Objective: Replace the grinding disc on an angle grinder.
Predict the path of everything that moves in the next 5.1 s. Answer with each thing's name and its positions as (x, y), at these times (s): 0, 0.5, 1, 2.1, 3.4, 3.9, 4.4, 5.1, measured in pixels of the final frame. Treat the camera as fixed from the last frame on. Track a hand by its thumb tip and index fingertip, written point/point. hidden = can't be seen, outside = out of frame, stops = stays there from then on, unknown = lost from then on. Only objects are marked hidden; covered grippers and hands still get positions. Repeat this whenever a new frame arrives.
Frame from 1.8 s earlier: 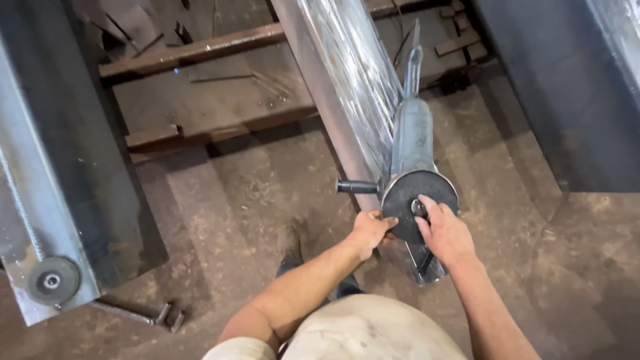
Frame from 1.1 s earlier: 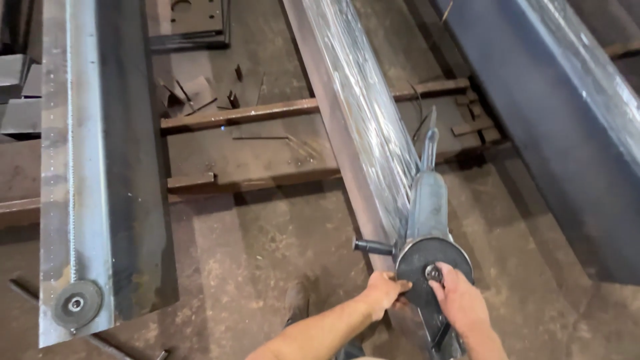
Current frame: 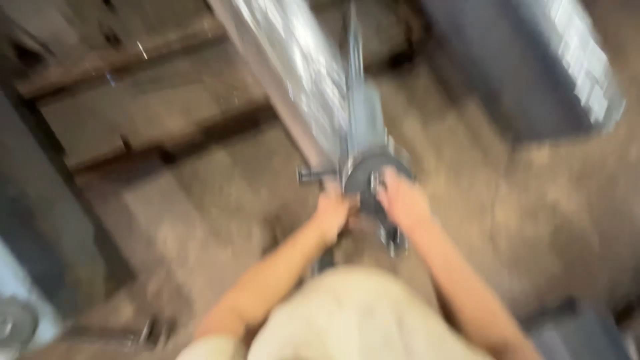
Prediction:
blue angle grinder: (366, 132) (364, 123) (364, 121) (366, 123) (386, 126) (388, 144) (382, 143) (353, 138)
large black grinding disc: (375, 182) (376, 173) (378, 170) (377, 170) (412, 172) (400, 201) (404, 201) (379, 196)
round metal lock nut: (378, 182) (377, 176) (378, 173) (378, 172) (413, 172) (401, 201) (405, 201) (380, 197)
flat black pin wrench: (395, 228) (395, 228) (395, 228) (395, 228) (414, 209) (411, 217) stops
left hand: (357, 203)/(356, 207) (356, 192)/(356, 197) (357, 190)/(354, 196) (356, 190)/(353, 197) (357, 158)/(353, 150) (368, 170)/(366, 163) (371, 183)/(366, 177) (366, 190)/(360, 187)
right hand: (380, 198)/(387, 180) (376, 187)/(382, 167) (373, 185)/(387, 165) (374, 182)/(393, 175) (410, 224)/(414, 227) (402, 225)/(402, 228) (402, 218)/(393, 225) (391, 221)/(386, 228)

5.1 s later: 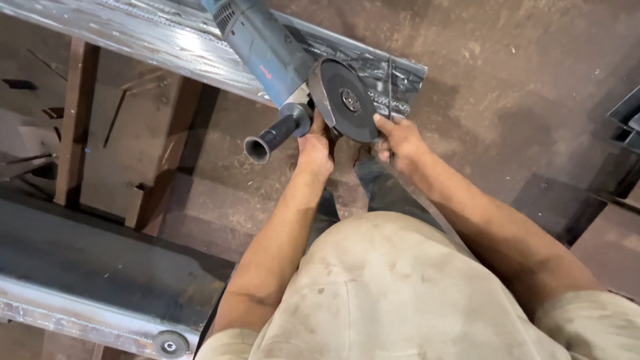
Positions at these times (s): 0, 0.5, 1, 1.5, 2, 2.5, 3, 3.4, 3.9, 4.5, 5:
blue angle grinder: (274, 60) (276, 64) (273, 58) (269, 64) (277, 64) (277, 66) (280, 66) (280, 65) (281, 66) (279, 68) (289, 62)
flat black pin wrench: (390, 105) (399, 114) (373, 138) (391, 143) (379, 131) (378, 128) (377, 127) (368, 130) (366, 132) (357, 139) (362, 131)
left hand: (325, 106)/(326, 101) (321, 108)/(314, 108) (321, 110)/(311, 112) (319, 112)/(307, 114) (324, 110)/(309, 110) (323, 111)/(310, 108) (326, 107)/(319, 105) stops
right hand: (376, 119)/(376, 129) (389, 128)/(387, 141) (372, 143)/(372, 163) (404, 147)/(400, 134) (393, 146)/(386, 122) (391, 141)/(380, 122) (387, 142)/(377, 120) (373, 145)/(369, 119) (365, 145)/(365, 119) (352, 150)/(355, 124) (354, 141)/(364, 121)

